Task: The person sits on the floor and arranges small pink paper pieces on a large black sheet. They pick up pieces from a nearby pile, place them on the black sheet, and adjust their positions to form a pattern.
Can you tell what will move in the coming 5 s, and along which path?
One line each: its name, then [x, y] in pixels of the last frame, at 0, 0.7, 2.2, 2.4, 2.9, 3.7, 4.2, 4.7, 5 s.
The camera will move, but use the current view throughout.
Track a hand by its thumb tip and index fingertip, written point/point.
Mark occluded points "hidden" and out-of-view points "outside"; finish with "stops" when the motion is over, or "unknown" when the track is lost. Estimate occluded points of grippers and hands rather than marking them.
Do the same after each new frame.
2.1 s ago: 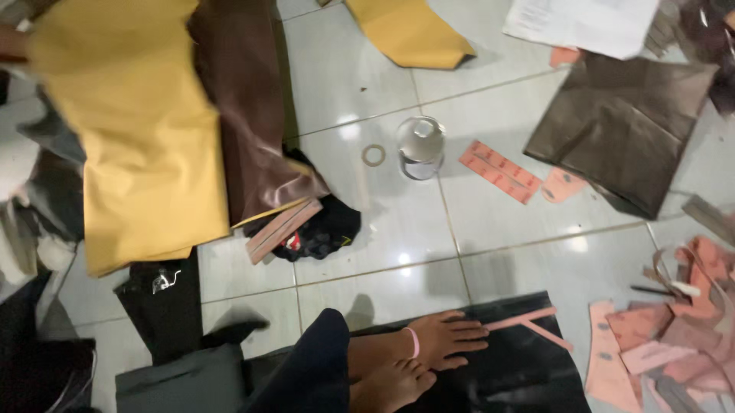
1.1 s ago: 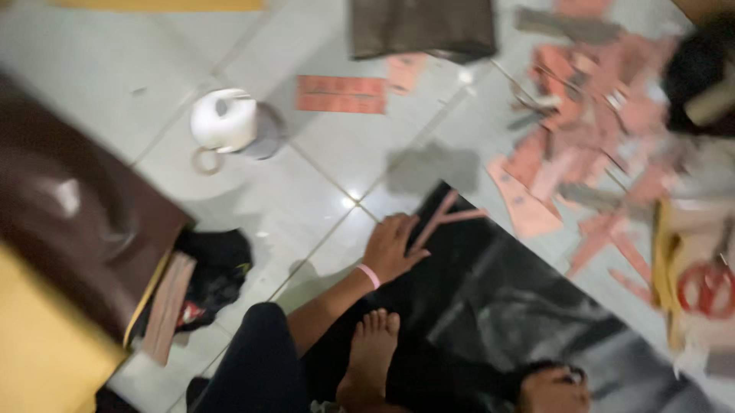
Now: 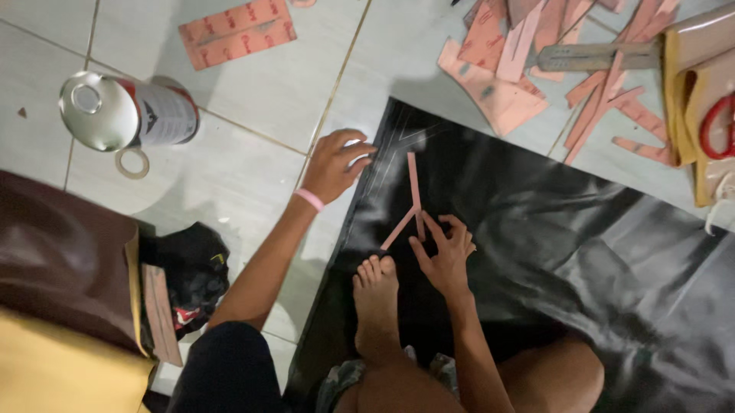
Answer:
pink Y-shaped paper template: [415, 209] [410, 194] [417, 190] [415, 191] [413, 193] [412, 191] [414, 191] [417, 191] [425, 187]
left hand: [369, 165]/[373, 154] [371, 187]/[389, 159] [368, 194]/[404, 167] [368, 196]/[406, 166] [373, 188]/[407, 165] [364, 194]/[404, 165] [370, 190]/[404, 166] [391, 195]/[405, 169] [363, 196]/[411, 172]
right hand: [414, 242]/[422, 218] [389, 228]/[401, 204] [390, 220]/[404, 196] [390, 219]/[404, 195] [389, 219]/[404, 196] [390, 217]/[403, 194] [390, 218]/[404, 194] [399, 217]/[415, 196] [393, 190]/[389, 175]

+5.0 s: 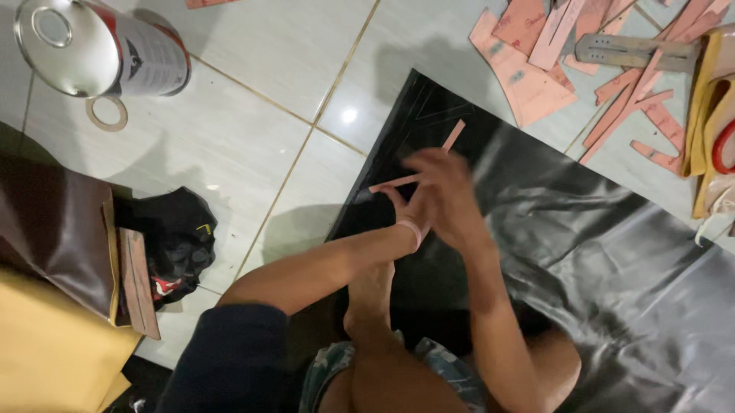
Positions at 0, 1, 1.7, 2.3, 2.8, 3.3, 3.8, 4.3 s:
thin marking pen: hidden hidden [476, 121] [486, 128] [421, 214] [420, 212] [419, 211] hidden
left hand: [382, 185]/[436, 166] [389, 182]/[439, 169] [424, 184]/[452, 171] [422, 185]/[429, 189] [415, 178]/[420, 187] [420, 178]/[426, 180] [415, 177]/[425, 186] [414, 165]/[431, 166]
right hand: [426, 187]/[424, 171] [393, 193]/[384, 186] [495, 136]/[484, 124] [501, 139]/[497, 128] [433, 234]/[427, 220] [424, 210]/[417, 202] [430, 227]/[425, 221] [465, 240]/[460, 230]

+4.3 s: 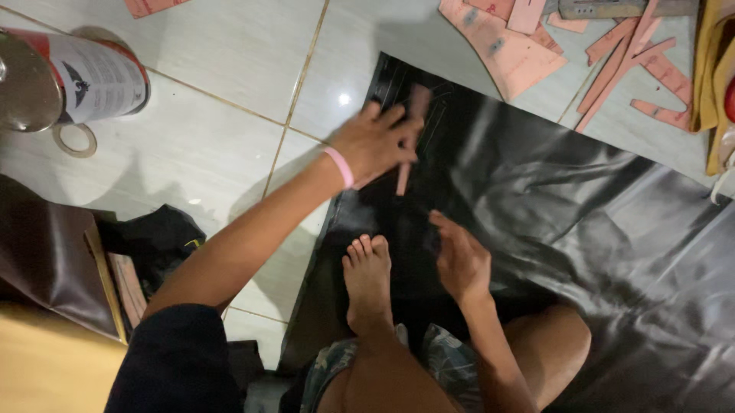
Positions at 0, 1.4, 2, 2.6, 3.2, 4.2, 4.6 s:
pink Y-shaped paper template: [408, 151] [438, 148] [437, 145] [435, 145] [438, 147] [441, 149] [447, 150]
left hand: [389, 155]/[407, 155] [415, 194]/[440, 144] [416, 195]/[436, 144] [413, 197]/[435, 143] [412, 192]/[434, 143] [449, 209]/[454, 184] [451, 178]/[455, 157]
right hand: [448, 230]/[442, 220] [420, 186]/[471, 145] [419, 186]/[469, 143] [419, 186]/[467, 143] [422, 187]/[471, 146] [440, 198]/[427, 192] [496, 121]/[483, 107]

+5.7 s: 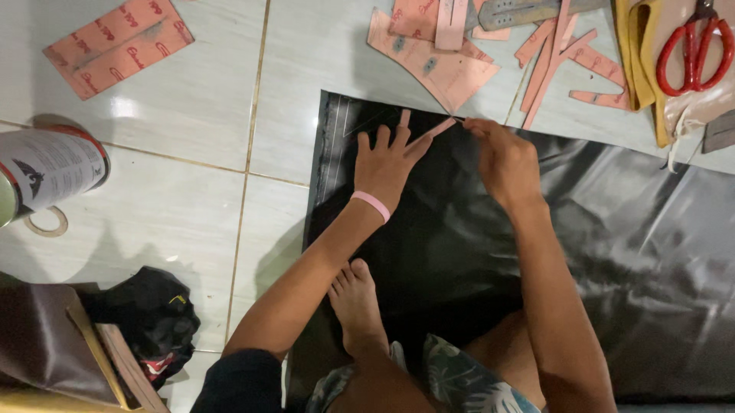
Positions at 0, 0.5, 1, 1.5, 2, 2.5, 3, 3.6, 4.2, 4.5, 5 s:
pink Y-shaped paper template: [402, 150] [399, 151] [399, 150] [399, 149] [404, 137] [429, 198] stops
thin marking pen: [461, 118] [421, 169] [386, 214] [392, 216] [399, 230] [448, 220] hidden hidden hidden hidden hidden
left hand: [397, 164]/[427, 133] [384, 202]/[429, 135] [381, 202]/[428, 134] [381, 205]/[427, 133] [375, 173]/[404, 158] [435, 187]/[426, 178] [392, 217]/[426, 182] [383, 222]/[428, 182] stops
right hand: [481, 134]/[473, 126] [412, 195]/[398, 187] [407, 234]/[396, 224] [409, 232]/[402, 224] [425, 250]/[416, 240] [456, 235]/[455, 226] [421, 235]/[431, 200] stops

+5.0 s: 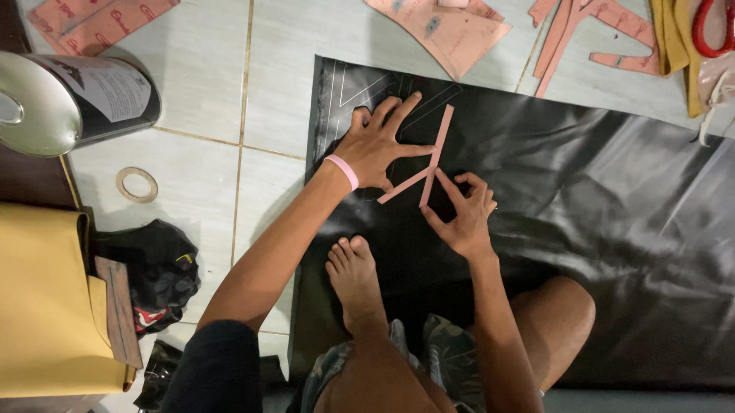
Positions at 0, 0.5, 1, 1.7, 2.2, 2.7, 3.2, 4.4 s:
pink Y-shaped paper template: [432, 170] [431, 169] [430, 168] [433, 167] [432, 168] [434, 167] [437, 168] [394, 157]
thin marking pen: hidden hidden [491, 181] hidden hidden [465, 109] [430, 217] [454, 219]
left hand: [384, 196]/[432, 153] [378, 199]/[431, 153] [402, 187]/[437, 155] [381, 205]/[431, 171] [379, 195]/[434, 159] [429, 186]/[439, 176] [414, 181]/[426, 182] [396, 147]/[405, 144]
right hand: [423, 213]/[437, 175] [423, 214]/[437, 175] [471, 176]/[484, 154] [403, 206]/[386, 201] [467, 164]/[444, 149] [493, 128]/[477, 112] [451, 235]/[438, 218] [482, 239]/[473, 229]

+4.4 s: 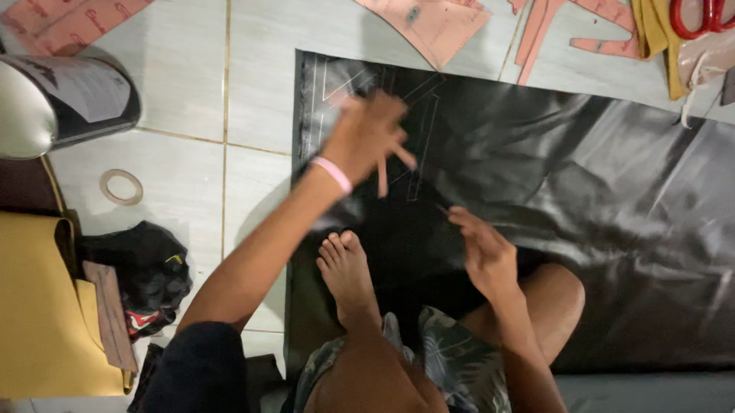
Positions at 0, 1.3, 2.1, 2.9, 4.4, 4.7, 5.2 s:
pink Y-shaped paper template: [381, 149] [442, 139] [442, 134] [441, 134] [441, 138] [445, 141] [448, 141]
thin marking pen: [443, 210] hidden hidden hidden [461, 96] [481, 103] [522, 106]
left hand: [383, 140]/[392, 136] [429, 185]/[442, 131] [428, 185]/[442, 131] [427, 185]/[441, 130] [451, 170]/[459, 143] [444, 153]/[449, 132] [438, 162]/[483, 118]
right hand: [472, 229]/[462, 218] [434, 181]/[471, 132] [434, 178]/[472, 128] [432, 177]/[470, 127] [488, 109]/[472, 97] [507, 116]/[492, 105] [541, 122]/[533, 110]

